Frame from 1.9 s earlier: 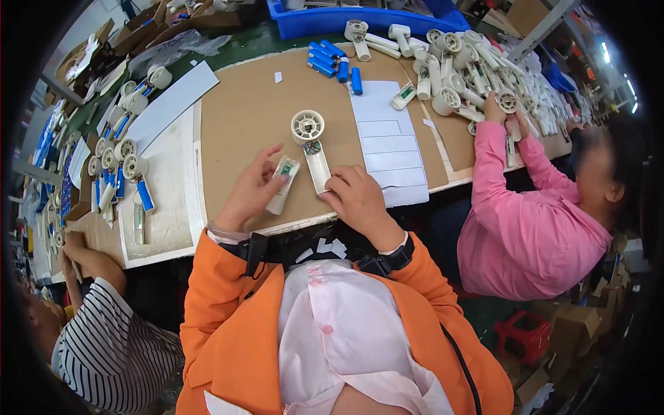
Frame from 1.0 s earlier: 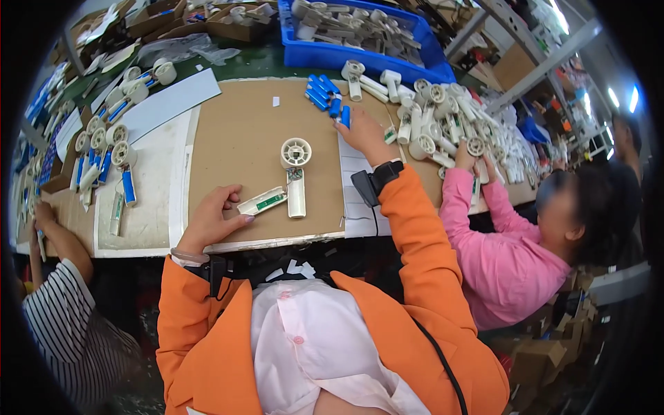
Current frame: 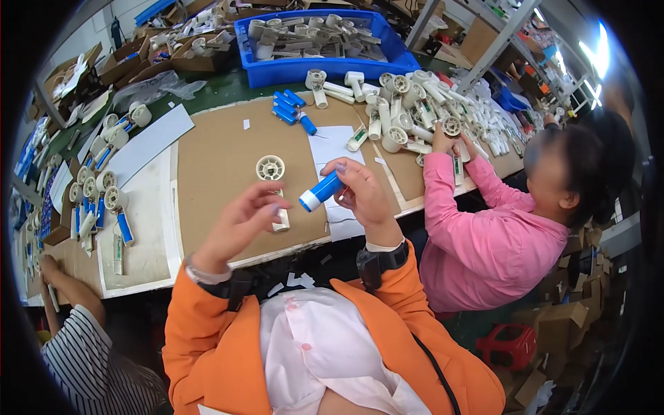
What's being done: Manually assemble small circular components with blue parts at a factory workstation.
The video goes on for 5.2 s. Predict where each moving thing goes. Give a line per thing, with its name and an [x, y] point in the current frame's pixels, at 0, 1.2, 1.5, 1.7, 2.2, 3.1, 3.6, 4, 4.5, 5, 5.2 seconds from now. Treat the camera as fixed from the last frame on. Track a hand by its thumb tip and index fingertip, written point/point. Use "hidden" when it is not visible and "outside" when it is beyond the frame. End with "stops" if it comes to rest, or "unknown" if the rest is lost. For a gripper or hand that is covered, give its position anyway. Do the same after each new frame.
blue cylindrical battery: [323, 191] [283, 203] [292, 209] [292, 209] [292, 216] [294, 217] [306, 210] [306, 212] [306, 212] [311, 209] [311, 209]
left hand: [278, 209]/[284, 187] [276, 219]/[281, 222] [281, 221]/[289, 226] [282, 220]/[288, 225] [277, 225]/[281, 227] [282, 226]/[285, 227] [291, 221]/[298, 221] [300, 224]/[304, 224] [300, 226]/[305, 222] [299, 226]/[298, 228] [302, 225]/[299, 228]
right hand: [338, 169]/[322, 175] [277, 199]/[263, 206] [287, 190]/[271, 197] [284, 194]/[270, 198] [278, 200]/[267, 200] [289, 196]/[275, 201] [308, 189]/[289, 195] [312, 187]/[292, 195] [314, 188]/[295, 194] [312, 191]/[297, 193] [310, 193]/[298, 196]

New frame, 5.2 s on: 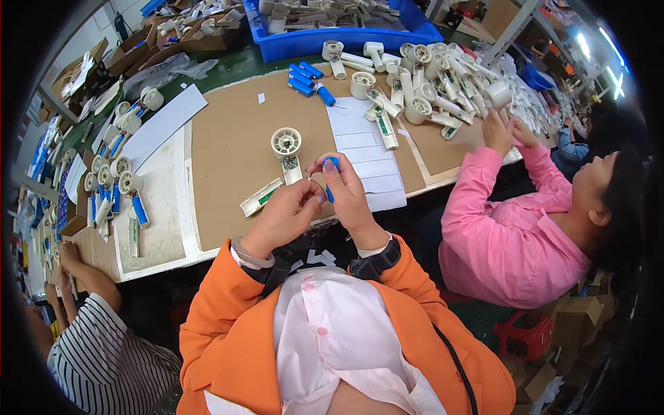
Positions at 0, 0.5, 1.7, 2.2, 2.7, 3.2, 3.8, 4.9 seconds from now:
right hand: [329, 163]/[316, 166] [330, 164]/[318, 165] [314, 170]/[310, 165] [325, 162]/[308, 167] [323, 167]/[307, 169] [338, 160]/[320, 164] [327, 165]/[312, 167] [325, 165]/[314, 164]

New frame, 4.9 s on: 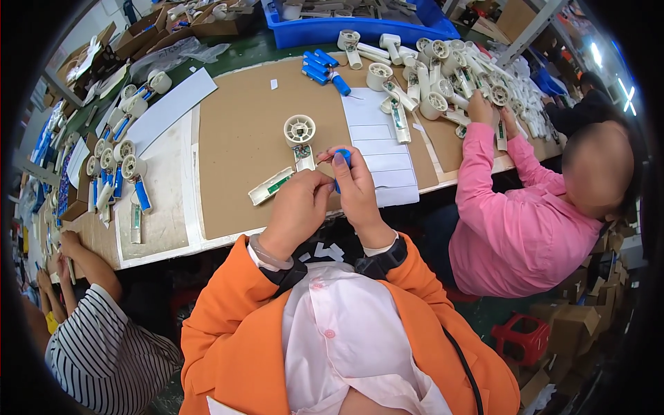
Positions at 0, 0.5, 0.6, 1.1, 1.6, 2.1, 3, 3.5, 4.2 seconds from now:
blue cylindrical battery: [340, 169] [340, 178] [341, 173] [357, 171] [354, 175] [335, 184] [294, 217] [293, 214] [292, 212]
left hand: [328, 187]/[328, 184] [326, 193]/[323, 190] [323, 194]/[320, 193] [336, 208]/[331, 208] [335, 220]/[331, 220] [338, 187]/[332, 172] [298, 222]/[296, 210] [299, 216]/[295, 208] [301, 215]/[298, 204]
right hand: [339, 155]/[327, 153] [349, 155]/[328, 158] [353, 148]/[331, 154] [372, 147]/[345, 151] [367, 147]/[340, 158] [344, 160]/[311, 154] [325, 186]/[325, 183] [328, 183]/[328, 181] [332, 174]/[328, 173]

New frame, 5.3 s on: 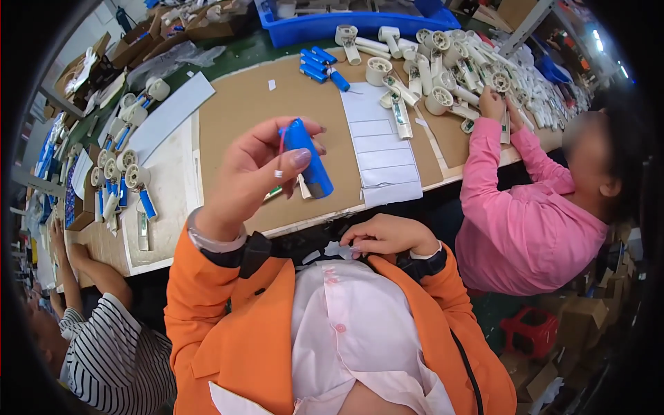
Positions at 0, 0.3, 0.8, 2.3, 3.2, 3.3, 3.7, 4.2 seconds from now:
blue cylindrical battery: [307, 159] [319, 208] [317, 220] [326, 179] [313, 174] [312, 174] [312, 176] [310, 181]
white handheld fan housing: [304, 187] [304, 187] [304, 187] [304, 187] [302, 152] stops
left hand: [310, 158]/[316, 133] [314, 200]/[327, 175] [313, 201]/[333, 173] [298, 168]/[281, 119] [297, 163]/[302, 112] [298, 164]/[302, 113] [298, 160]/[299, 113] [311, 167]/[303, 116]
right hand: [358, 244]/[349, 247] [364, 190]/[349, 181] [337, 206]/[314, 191] [335, 201]/[330, 163] [323, 195]/[315, 157] stops

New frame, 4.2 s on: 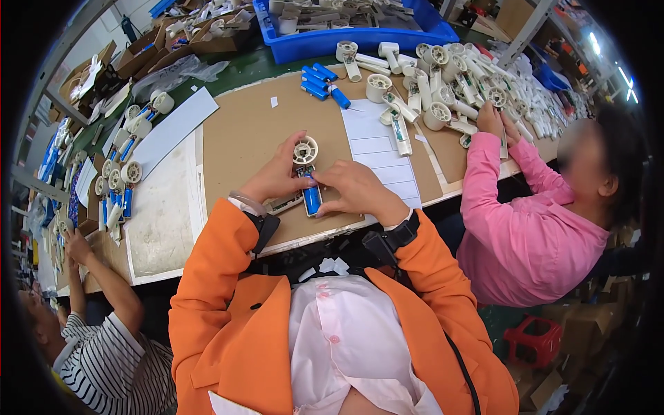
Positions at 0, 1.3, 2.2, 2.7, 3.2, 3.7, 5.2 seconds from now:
right hand: [323, 213]/[315, 178] [313, 189]/[318, 184] [314, 188]/[319, 185] [315, 188]/[319, 185] [315, 188]/[319, 185] [308, 202]/[318, 190] [310, 205]/[317, 189]

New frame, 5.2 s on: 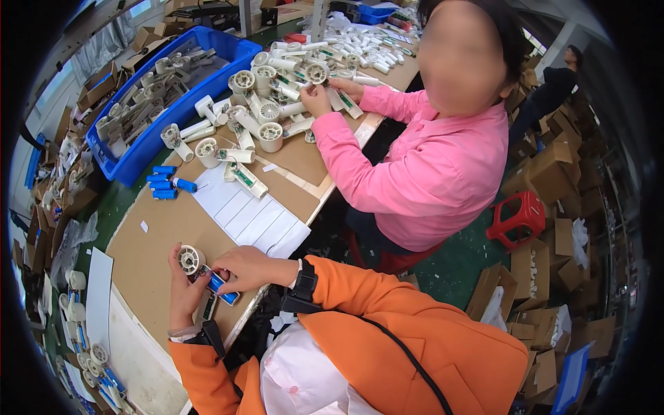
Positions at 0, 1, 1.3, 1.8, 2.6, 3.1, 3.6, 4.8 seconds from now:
right hand: [224, 292]/[220, 274] [223, 291]/[221, 274] [224, 293]/[220, 274] [278, 207]/[264, 171] [260, 247]/[268, 243] [270, 250]/[262, 251] [251, 245]/[257, 246] [262, 240]/[271, 239]

